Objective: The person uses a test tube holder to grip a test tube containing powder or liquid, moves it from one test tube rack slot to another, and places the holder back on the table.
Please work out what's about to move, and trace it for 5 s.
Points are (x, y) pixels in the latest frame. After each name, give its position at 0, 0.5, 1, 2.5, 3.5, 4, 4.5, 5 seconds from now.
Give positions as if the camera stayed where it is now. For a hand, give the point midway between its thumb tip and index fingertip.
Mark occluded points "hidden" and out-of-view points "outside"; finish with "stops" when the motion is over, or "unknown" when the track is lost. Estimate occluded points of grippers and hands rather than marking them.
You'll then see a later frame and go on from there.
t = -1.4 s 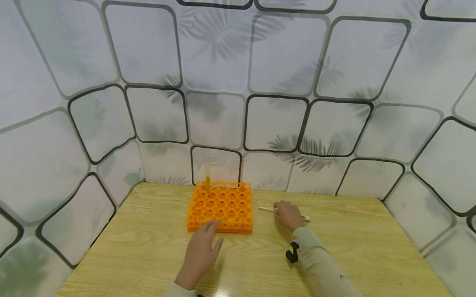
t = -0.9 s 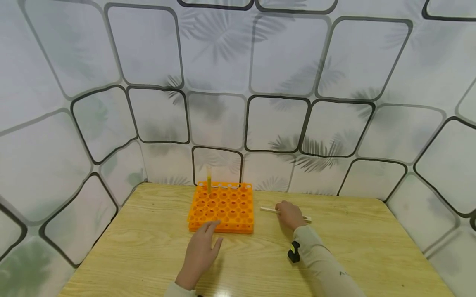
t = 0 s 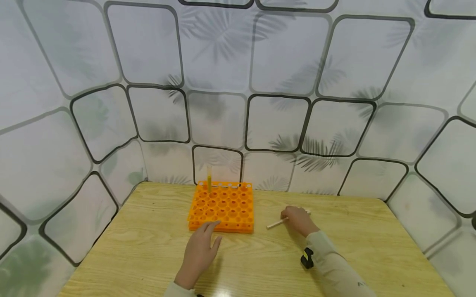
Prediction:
wooden test tube holder: (289, 219) (292, 223) (293, 223) (294, 223) (299, 216) (303, 222) stops
left hand: (222, 229) (221, 229) (216, 227) (194, 214) (192, 216) stops
right hand: (283, 220) (288, 223) (292, 216) (294, 211) (296, 213) (301, 223) stops

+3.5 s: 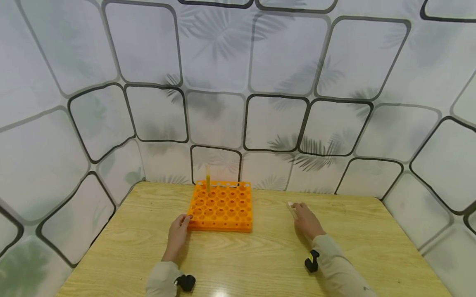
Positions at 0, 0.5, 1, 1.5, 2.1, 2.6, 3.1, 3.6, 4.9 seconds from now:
wooden test tube holder: (297, 215) (301, 221) (300, 221) (299, 220) (302, 214) (300, 206) (297, 192) (294, 182) (288, 174)
right hand: (294, 213) (299, 222) (300, 222) (298, 223) (299, 215) (296, 206) (292, 193) (293, 187) (289, 180)

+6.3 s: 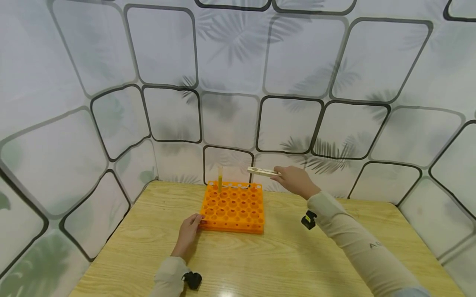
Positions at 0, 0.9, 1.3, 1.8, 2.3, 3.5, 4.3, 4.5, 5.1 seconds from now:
wooden test tube holder: (274, 174) (258, 171) (253, 168) (248, 164) (243, 164) (239, 167) (238, 167) (238, 168) (238, 171)
right hand: (273, 179) (261, 176) (255, 173) (249, 169) (246, 169) (242, 172) (241, 173) stops

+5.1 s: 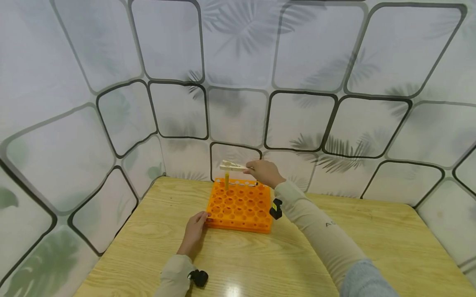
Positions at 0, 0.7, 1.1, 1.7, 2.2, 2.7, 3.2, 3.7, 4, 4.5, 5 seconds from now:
wooden test tube holder: (245, 169) (245, 172) (245, 173) (245, 176) (244, 177) (245, 180) (245, 181) (244, 183) stops
right hand: (247, 174) (247, 177) (248, 178) (248, 181) (248, 182) (248, 184) (247, 186) (247, 187) stops

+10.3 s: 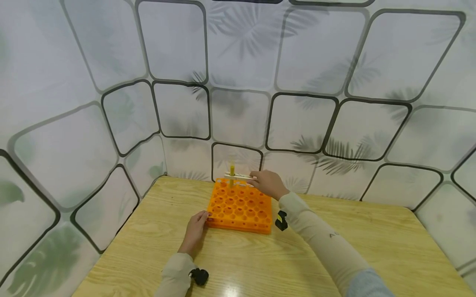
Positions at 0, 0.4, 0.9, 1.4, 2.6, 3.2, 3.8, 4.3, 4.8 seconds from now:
wooden test tube holder: (250, 178) (253, 181) (256, 182) (260, 183) (269, 191) (276, 194) (280, 197) stops
test tube with yellow liquid: (232, 171) (233, 173) (237, 174) (240, 176) (249, 183) (255, 185) (259, 188) stops
right hand: (248, 182) (249, 184) (252, 185) (256, 186) (265, 194) (271, 197) (276, 200) stops

